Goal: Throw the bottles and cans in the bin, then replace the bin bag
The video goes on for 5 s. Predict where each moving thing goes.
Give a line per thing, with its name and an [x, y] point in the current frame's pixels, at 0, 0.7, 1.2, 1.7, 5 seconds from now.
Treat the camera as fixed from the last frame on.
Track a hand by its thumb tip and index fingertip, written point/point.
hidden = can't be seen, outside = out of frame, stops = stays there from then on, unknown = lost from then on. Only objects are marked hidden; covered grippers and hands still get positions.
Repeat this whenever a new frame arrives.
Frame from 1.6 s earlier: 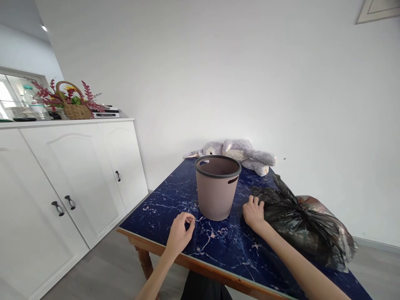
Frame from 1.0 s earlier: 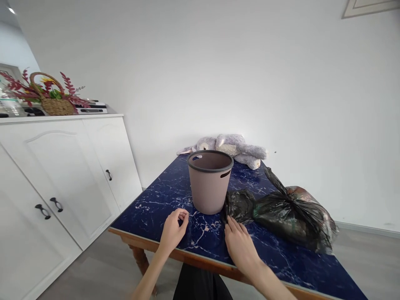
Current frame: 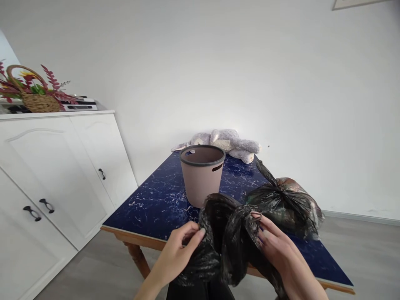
mauve plastic waste bin: [202, 175] [202, 175] [202, 175] [202, 175] [217, 238]
empty black bin bag: [228, 238] [206, 233] [207, 204] [195, 225] hidden
left hand: [204, 231]/[202, 245] [147, 176]/[147, 168] [208, 225]/[209, 226] [182, 207]/[179, 227] [230, 240]/[228, 230]
right hand: [260, 234]/[253, 213] [260, 220]/[256, 209] [248, 221]/[246, 212] [278, 221]/[270, 224] unknown

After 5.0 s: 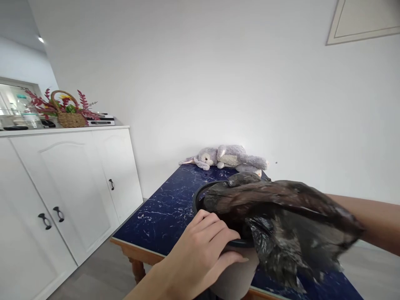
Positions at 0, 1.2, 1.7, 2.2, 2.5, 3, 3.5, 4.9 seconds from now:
mauve plastic waste bin: [233, 254] [226, 244] [215, 221] [216, 223] [216, 223] [216, 223] [216, 223] hidden
empty black bin bag: hidden hidden [252, 186] [220, 191] [221, 191] [211, 196] hidden hidden
left hand: [246, 255]/[244, 245] [237, 238]/[234, 227] [213, 210]/[216, 191] [205, 199]/[206, 211] [210, 190]/[204, 183] [184, 172]/[180, 179] [180, 190]/[180, 190] [201, 227]/[200, 217]

